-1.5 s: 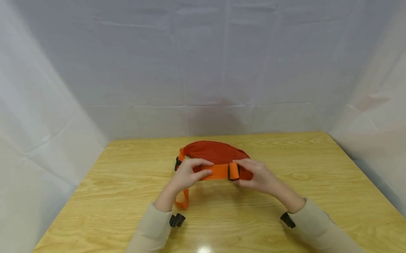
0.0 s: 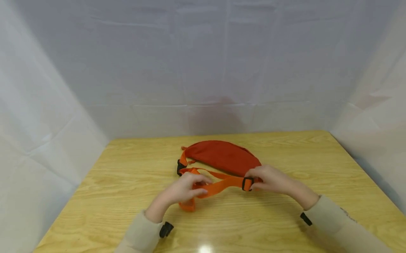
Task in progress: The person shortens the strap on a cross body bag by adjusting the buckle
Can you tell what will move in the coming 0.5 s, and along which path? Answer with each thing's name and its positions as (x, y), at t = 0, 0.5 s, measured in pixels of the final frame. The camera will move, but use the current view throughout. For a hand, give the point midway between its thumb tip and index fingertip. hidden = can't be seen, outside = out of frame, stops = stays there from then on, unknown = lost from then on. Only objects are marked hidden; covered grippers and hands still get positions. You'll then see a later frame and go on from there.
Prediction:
left hand: (205, 186) (207, 202)
right hand: (241, 183) (243, 191)

